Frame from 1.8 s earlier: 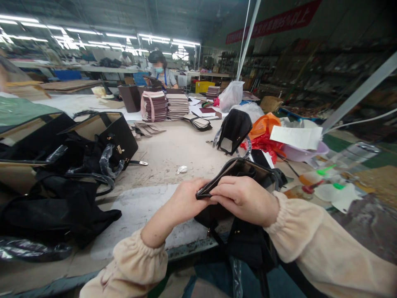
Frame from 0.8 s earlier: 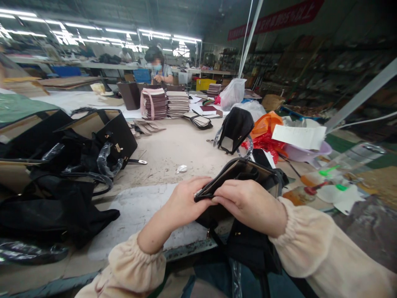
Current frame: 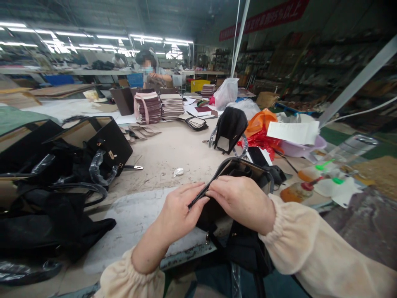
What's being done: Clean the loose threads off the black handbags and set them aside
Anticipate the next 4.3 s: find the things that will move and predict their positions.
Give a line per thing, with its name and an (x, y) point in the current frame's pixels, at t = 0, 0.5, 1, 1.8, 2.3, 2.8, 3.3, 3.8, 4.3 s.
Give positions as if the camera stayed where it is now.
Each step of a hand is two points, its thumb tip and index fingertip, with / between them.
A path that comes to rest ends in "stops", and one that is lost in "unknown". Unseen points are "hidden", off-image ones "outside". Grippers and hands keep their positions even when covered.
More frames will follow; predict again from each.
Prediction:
black handbag: (236, 215) (237, 216) (235, 215) (235, 215) (234, 215) (237, 215) (234, 212) (230, 209) (230, 206)
left hand: (205, 200)/(210, 187) (203, 197)/(209, 188) (200, 193)/(205, 186) (201, 192)/(206, 186) (203, 194)/(208, 187) (205, 194)/(209, 187) (209, 200)/(207, 190) (211, 188)/(207, 181) (211, 184)/(208, 185)
right hand: (210, 192)/(215, 196) (210, 194)/(215, 197) (216, 187)/(222, 190) (215, 181)/(221, 184) (217, 181)/(221, 184) (218, 182)/(222, 184) (218, 181)/(221, 183) (219, 178)/(220, 180) (219, 181)/(219, 180)

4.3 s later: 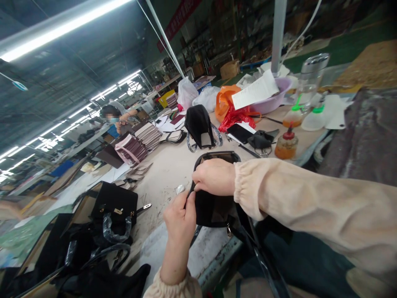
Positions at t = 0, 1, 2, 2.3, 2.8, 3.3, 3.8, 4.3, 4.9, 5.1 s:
black handbag: (219, 203) (217, 198) (210, 212) (212, 210) (210, 206) (207, 204) (205, 203) (207, 201) stops
left hand: (193, 194)/(194, 195) (194, 193)/(195, 198) (179, 207)/(183, 210) (181, 208)/(189, 199) (183, 196)/(189, 198) (181, 195)/(185, 201) (183, 196)/(185, 204) (187, 199)/(187, 202) (181, 191)/(181, 199) (183, 190)/(183, 199)
right hand: (197, 188)/(200, 185) (199, 177)/(201, 174) (187, 190)/(191, 189) (188, 188)/(192, 187) (186, 185)/(189, 185) (192, 179)/(184, 172) (190, 177)/(187, 175) (190, 177)/(191, 177) (196, 172)/(188, 163) (196, 168)/(193, 165)

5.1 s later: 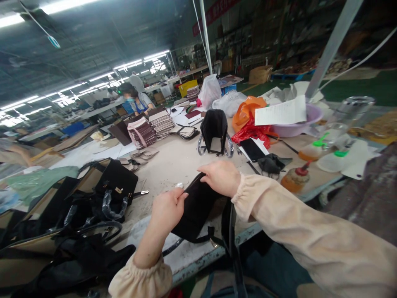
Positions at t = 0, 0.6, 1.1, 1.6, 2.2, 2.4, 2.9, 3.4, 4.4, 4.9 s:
black handbag: (205, 210) (206, 210) (206, 210) (207, 210) (208, 209) (207, 209) (209, 208) (208, 207) (219, 207) (222, 202)
left hand: (185, 194)/(182, 202) (186, 195)/(183, 204) (186, 194)/(184, 202) (194, 183)/(194, 187) (197, 185)/(194, 193) (197, 185)/(195, 193) (203, 178)/(199, 185) stops
right hand: (203, 178)/(200, 173) (201, 176)/(202, 174) (201, 176)/(203, 176) (204, 178)/(206, 175) (208, 174)/(209, 173) (207, 174)/(210, 175) (208, 173)/(209, 174) (230, 240)/(233, 194) unknown

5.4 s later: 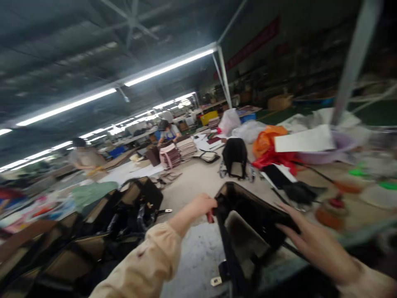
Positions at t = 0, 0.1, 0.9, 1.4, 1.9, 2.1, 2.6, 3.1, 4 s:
black handbag: (249, 236) (245, 237) (236, 235) (235, 235) (234, 235) (234, 235) (232, 236) (231, 239) (230, 241)
left hand: (217, 207)/(216, 219) (214, 208)/(211, 223) (247, 210)/(243, 202) (241, 202)/(236, 203) (239, 200)/(237, 203) (239, 199)/(237, 200) (233, 208)/(231, 204) (230, 216)/(231, 220) (234, 221)/(233, 214)

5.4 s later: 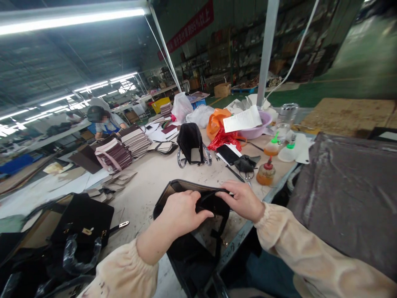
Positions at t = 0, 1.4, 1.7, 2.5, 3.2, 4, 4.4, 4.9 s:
black handbag: (195, 235) (199, 223) (199, 224) (200, 224) (200, 221) (200, 219) stops
left hand: (209, 209)/(198, 203) (199, 183)/(197, 187) (199, 183)/(197, 186) (198, 184)/(195, 187) (196, 181)/(193, 183) (196, 182)/(193, 185) (195, 182)/(193, 185) (187, 185)/(187, 187)
right hand: (218, 192)/(220, 197) (217, 188)/(222, 193) (216, 188)/(220, 192) (213, 186)/(215, 190) (212, 185)/(219, 190) (209, 193)/(212, 191) (201, 184)/(209, 189) (203, 184)/(212, 188)

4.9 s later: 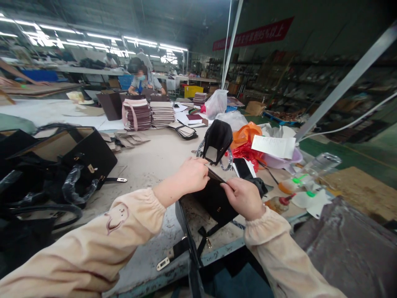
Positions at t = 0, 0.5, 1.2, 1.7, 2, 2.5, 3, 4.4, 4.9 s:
black handbag: (206, 212) (206, 212) (205, 211) (205, 210) (205, 210) (205, 211) (201, 211) (215, 224) (215, 225)
left hand: (208, 177)/(206, 179) (208, 173)/(206, 174) (209, 172)/(206, 174) (207, 172)/(205, 174) (207, 172)/(205, 175) (208, 173)/(205, 176) (204, 186)/(200, 179) (226, 182)/(219, 184) (225, 179)/(220, 181)
right hand: (224, 184)/(229, 193) (223, 185)/(229, 195) (219, 184)/(227, 193) (211, 176)/(216, 182) (220, 185)/(228, 195) (228, 195)/(236, 204) (214, 175)/(216, 180) (242, 191)/(244, 197) (242, 191)/(244, 197)

